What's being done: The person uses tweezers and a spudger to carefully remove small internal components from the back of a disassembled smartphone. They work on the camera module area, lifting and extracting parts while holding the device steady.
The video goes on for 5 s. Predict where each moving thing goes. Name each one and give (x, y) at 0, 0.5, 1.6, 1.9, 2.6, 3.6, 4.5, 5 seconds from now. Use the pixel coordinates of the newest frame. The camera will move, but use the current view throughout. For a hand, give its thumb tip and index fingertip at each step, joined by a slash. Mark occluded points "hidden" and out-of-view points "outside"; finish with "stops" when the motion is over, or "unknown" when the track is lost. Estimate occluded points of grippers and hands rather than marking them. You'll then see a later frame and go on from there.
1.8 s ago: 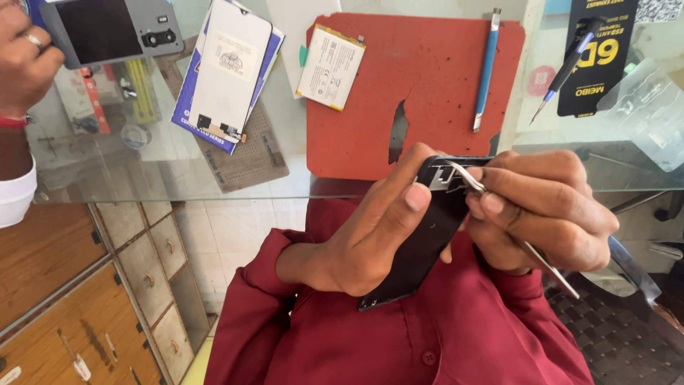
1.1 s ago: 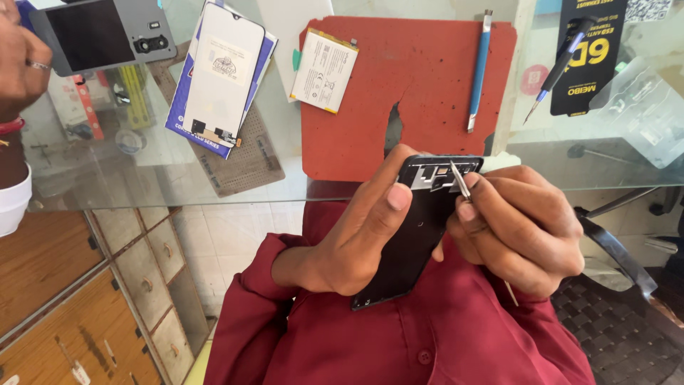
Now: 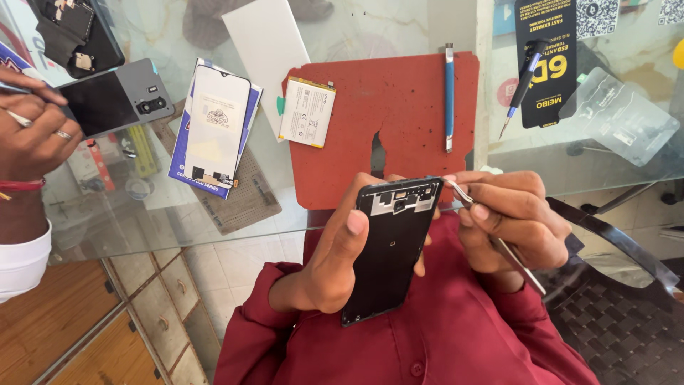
black disassembled smartphone: (389, 248) (388, 245) (381, 249) (382, 247) (388, 248) (393, 258) (389, 226) (372, 183)
curved metal tweezers: (495, 237) (481, 226) (487, 223) (491, 229) (496, 243) (493, 229) (455, 213) (448, 197)
left hand: (351, 214)/(401, 210) (357, 201)/(409, 205) (344, 207)/(392, 207) (347, 204)/(391, 208) (355, 204)/(400, 207) (367, 229)/(414, 222) (360, 173)/(392, 172) (341, 131)/(339, 101)
right hand: (464, 195)/(485, 210) (441, 191)/(465, 205) (440, 190)/(464, 201) (446, 188)/(468, 205) (456, 193)/(468, 213) (422, 219)/(447, 178) (422, 173)/(435, 157) (420, 159)/(432, 144)

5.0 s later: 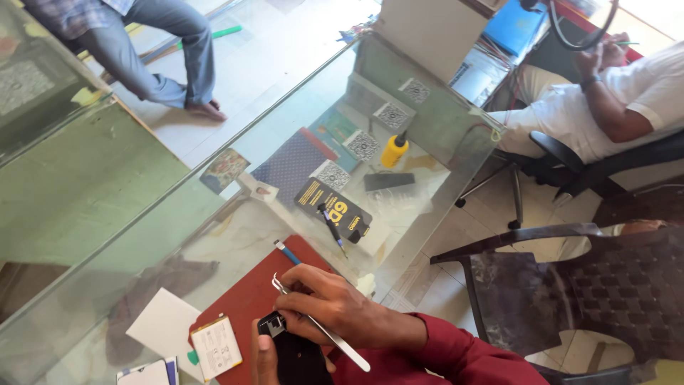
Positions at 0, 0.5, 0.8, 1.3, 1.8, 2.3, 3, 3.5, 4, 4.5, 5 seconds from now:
black disassembled smartphone: (296, 355) (300, 357) (299, 357) (309, 353) (333, 323) (379, 272) (392, 283) (380, 331) (336, 378) (326, 374) (319, 369)
curved metal tweezers: (320, 325) (321, 324) (317, 328) (333, 313) (357, 271) (389, 222) (407, 226) (399, 253) (365, 287) (345, 285) (340, 279)
left hand: (260, 336)/(251, 316) (260, 334)/(259, 307) (258, 333)/(260, 306) (270, 333)/(268, 311) (290, 307)/(303, 284) (352, 260)/(357, 247) (374, 276)/(365, 253) (340, 325)/(360, 294) (295, 371)/(336, 342) (285, 367)/(330, 342) (270, 359)/(322, 330)
right hand: (286, 318)/(281, 306) (291, 319)/(284, 304) (286, 319)/(282, 302) (298, 294)/(294, 285) (317, 273)/(311, 259) (358, 237)/(356, 236) (368, 247)/(369, 243) (355, 277)/(363, 275) (322, 319)/(336, 311) (312, 325)/(323, 306) (306, 307)/(314, 304)

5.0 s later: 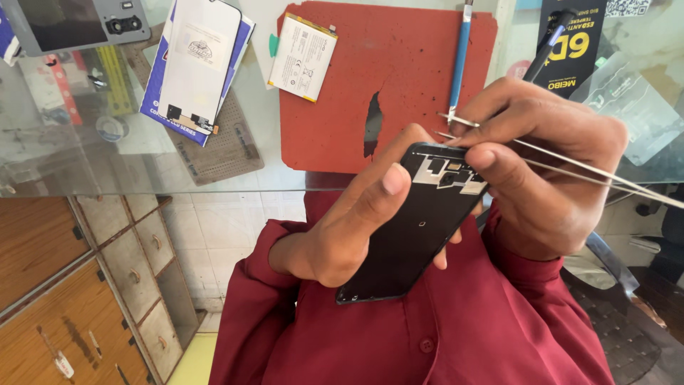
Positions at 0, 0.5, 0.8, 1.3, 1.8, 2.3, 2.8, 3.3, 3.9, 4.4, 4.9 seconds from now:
black disassembled smartphone: (415, 225) (422, 231) (419, 223) (371, 211) (377, 175) (350, 130) (369, 135) (427, 177) (424, 230) (431, 233) (427, 222)
curved metal tweezers: (566, 167) (568, 147) (568, 153) (587, 166) (552, 187) (473, 231) (454, 241) (559, 253) (561, 240) (560, 204) (567, 199)
left hand: (391, 169)/(448, 183) (409, 187)/(449, 199) (399, 170)/(446, 187) (337, 178)/(382, 141) (369, 133)/(380, 83) (327, 58)/(328, 50) (388, 77)/(374, 39) (361, 116)/(452, 108) (411, 163)/(480, 131) (416, 178)/(478, 136) (432, 197)/(466, 116)
right hand: (473, 147)/(472, 146) (459, 180)/(487, 167) (530, 142)/(468, 148) (492, 106)/(485, 105) (521, 133)/(508, 107) (426, 234)/(434, 154) (404, 197)/(449, 161) (510, 178)/(518, 157) (491, 183)/(531, 180) (520, 176)/(549, 166) (545, 189)/(555, 159)

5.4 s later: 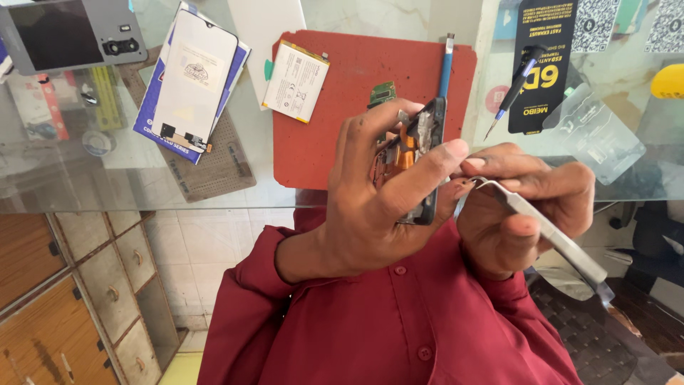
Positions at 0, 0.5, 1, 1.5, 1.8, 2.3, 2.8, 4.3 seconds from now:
black disassembled smartphone: (417, 160) (416, 168) (408, 164) (408, 218) (414, 241) (417, 247) (426, 247) (418, 245)
curved metal tweezers: (545, 229) (499, 265) (502, 277) (516, 233) (492, 251) (476, 265) (480, 269) (477, 251)
left hand: (469, 180)/(454, 146) (464, 191)/(445, 158) (447, 183)/(418, 119) (358, 164)/(436, 137) (384, 192)/(459, 161) (391, 210)/(459, 180) (398, 221)/(465, 188) (384, 226)/(447, 187)
right hand: (530, 232)/(522, 186) (497, 284)/(518, 223) (504, 301)/(533, 245) (484, 185)/(522, 182) (456, 209)/(496, 214) (444, 217)/(484, 239) (449, 223)/(483, 249) (464, 211)/(474, 230)

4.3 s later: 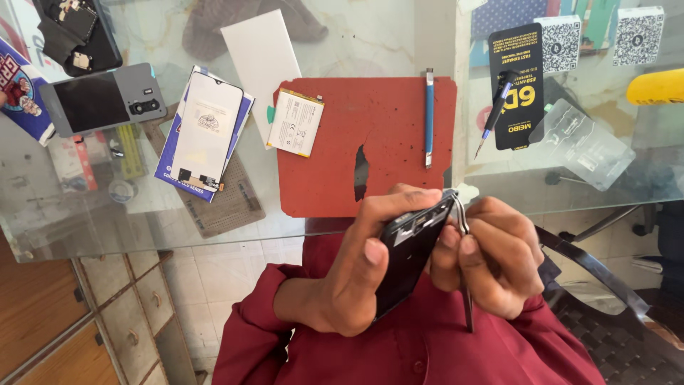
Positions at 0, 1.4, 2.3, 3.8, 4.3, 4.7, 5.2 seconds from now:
black disassembled smartphone: (406, 257) (404, 259) (401, 254) (364, 134) (356, 125) stops
curved metal tweezers: (466, 260) (461, 261) (465, 276) (427, 179) (428, 180) (408, 151) (414, 154)
left hand: (373, 241)/(429, 204) (364, 244)/(417, 207) (358, 247)/(412, 204) (358, 116)/(333, 95) stops
right hand: (450, 224)/(461, 241) (438, 227)/(454, 245) (443, 237)/(461, 251) (403, 158)/(406, 148) (404, 159)/(409, 152) (390, 128)/(391, 122) (391, 129)/(395, 126)

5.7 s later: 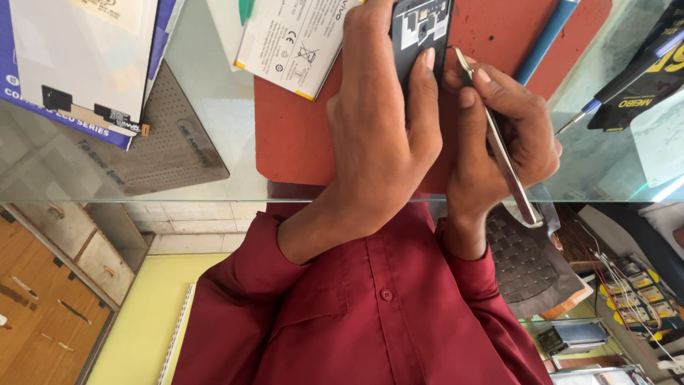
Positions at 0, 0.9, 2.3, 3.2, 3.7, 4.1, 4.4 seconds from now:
black disassembled smartphone: (413, 77) (411, 74) (420, 77) (427, 82) stops
curved metal tweezers: (496, 137) (514, 92) (497, 107) (529, 85) (512, 93) (526, 96) (524, 87)
left hand: (421, 60)/(394, 6) (420, 57)/(383, 3) (425, 60)/(394, 4) (433, 53)/outside (433, 50)/outside (434, 52)/outside (437, 50)/outside
right hand: (469, 80)/(480, 84) (486, 27)/(497, 29) (481, 30)/(484, 38) (503, 21)/(503, 30) (491, 27)/(490, 27) (501, 27)/(502, 26) (501, 23)/(500, 22)

